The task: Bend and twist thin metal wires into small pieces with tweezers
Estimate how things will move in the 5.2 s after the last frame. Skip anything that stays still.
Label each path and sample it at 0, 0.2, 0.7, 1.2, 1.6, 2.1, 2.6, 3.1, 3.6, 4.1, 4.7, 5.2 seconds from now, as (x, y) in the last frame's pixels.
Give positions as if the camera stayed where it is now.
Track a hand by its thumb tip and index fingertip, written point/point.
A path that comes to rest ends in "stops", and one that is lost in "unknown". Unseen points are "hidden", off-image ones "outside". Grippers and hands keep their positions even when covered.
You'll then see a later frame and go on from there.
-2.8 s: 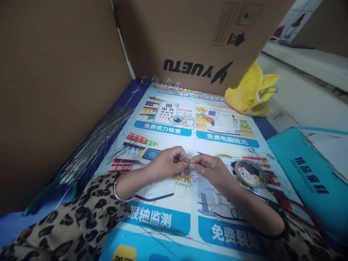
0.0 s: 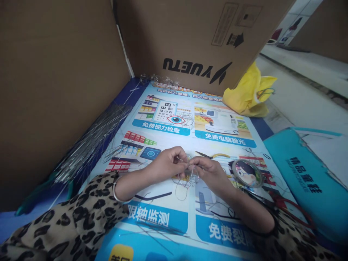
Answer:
left hand: (189, 165)/(186, 163) (189, 165)/(186, 163) (188, 165)/(185, 164) (188, 166)/(186, 165) (187, 166)/(186, 165) (188, 167)/(186, 167) (189, 168)/(186, 168) (185, 169)/(187, 169) (183, 170)/(187, 171) (186, 169)/(187, 168) (189, 168)/(189, 169) (187, 168)/(186, 171)
right hand: (191, 167)/(188, 167) (193, 166)/(188, 169) (193, 167)/(188, 169) (192, 167)/(189, 170) (192, 167)/(189, 170) (191, 168)/(191, 174) (192, 169)/(192, 176) (192, 171)/(192, 176) (192, 172)/(190, 177) (190, 172)/(193, 179) (193, 173)/(197, 179) (196, 172)/(196, 176)

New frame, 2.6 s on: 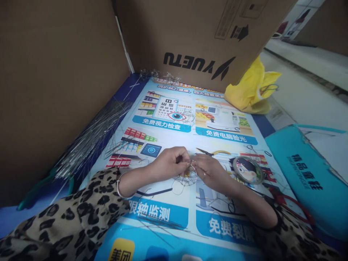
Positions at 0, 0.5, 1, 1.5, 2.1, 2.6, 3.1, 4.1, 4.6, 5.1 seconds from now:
looped silver wire piece: (188, 171) (188, 171) (187, 171) (187, 172) (188, 172) (187, 172) (187, 171) (184, 164) (183, 164) (184, 161)
left hand: (190, 165)/(187, 165) (185, 165)/(188, 166) (184, 166)/(188, 168) (187, 165)/(188, 164) (190, 165)/(190, 166) (188, 164)/(187, 167) (190, 164)/(189, 166) (184, 157)/(184, 160) stops
right hand: (193, 166)/(193, 173) (192, 168)/(192, 173) (193, 169)/(191, 173) (191, 169)/(194, 176) (194, 170)/(198, 176) (197, 168)/(197, 173) (199, 168)/(198, 170) (213, 157)/(209, 151) (216, 162)/(215, 158) (210, 155)/(208, 148)

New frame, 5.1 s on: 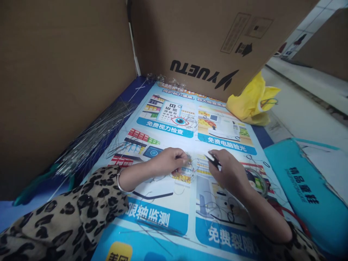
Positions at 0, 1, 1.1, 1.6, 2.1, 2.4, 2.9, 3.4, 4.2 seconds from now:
yellow-handled pointed pliers: (216, 162) (202, 165) stops
left hand: (188, 162)/(186, 164) (191, 157)/(188, 159) (191, 157)/(188, 159) (191, 157)/(187, 159) (191, 158)/(188, 160) (191, 158)/(187, 160) (191, 156)/(188, 160) stops
right hand: (212, 162)/(210, 155) (199, 166)/(195, 158) (199, 167)/(195, 158) (200, 166)/(196, 158) (200, 167)/(195, 158) stops

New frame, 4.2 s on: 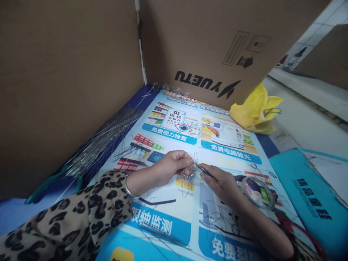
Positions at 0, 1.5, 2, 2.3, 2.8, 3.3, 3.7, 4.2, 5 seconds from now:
right hand: (204, 174)/(197, 167) (213, 173)/(207, 162) (215, 175)/(208, 163) (217, 177)/(211, 164) (219, 177)/(212, 164) (212, 177)/(207, 165) (215, 178)/(209, 164) stops

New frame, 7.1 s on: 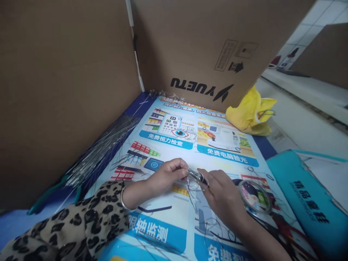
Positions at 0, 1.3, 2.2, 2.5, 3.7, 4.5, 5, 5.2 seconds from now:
right hand: (201, 182)/(198, 170) (206, 181)/(199, 167) (209, 181)/(200, 166) (210, 181)/(202, 167) (201, 184)/(195, 176) (204, 184)/(200, 178) (204, 187)/(197, 179) (203, 187)/(197, 179)

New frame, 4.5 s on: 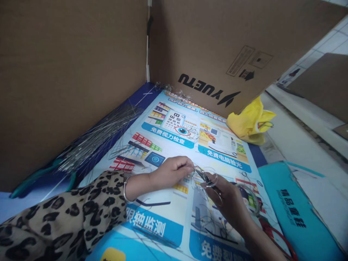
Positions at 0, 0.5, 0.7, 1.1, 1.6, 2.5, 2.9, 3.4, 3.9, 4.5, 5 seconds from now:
looped silver wire piece: (202, 179) (202, 179) (202, 180) (202, 179) (203, 179) (204, 181) (205, 181) (203, 181) (202, 182) (200, 177) (183, 159)
left hand: (193, 169)/(193, 173) (194, 169)/(193, 170) (194, 171)/(192, 172) (193, 172)/(190, 173) (194, 173)/(192, 173) (197, 174)/(192, 175) (196, 172)/(192, 175) (193, 170)/(193, 173) (192, 171)/(193, 174) (192, 170)/(190, 173) (174, 153)/(175, 155)
right hand: (206, 184)/(201, 178) (205, 187)/(198, 179) (204, 187)/(198, 178) (202, 187)/(197, 178) (204, 185)/(200, 173) (200, 185)/(195, 176) (199, 188)/(194, 177) (203, 184)/(198, 173) (203, 183)/(199, 173) (199, 181)/(196, 172) (199, 175)/(198, 166)

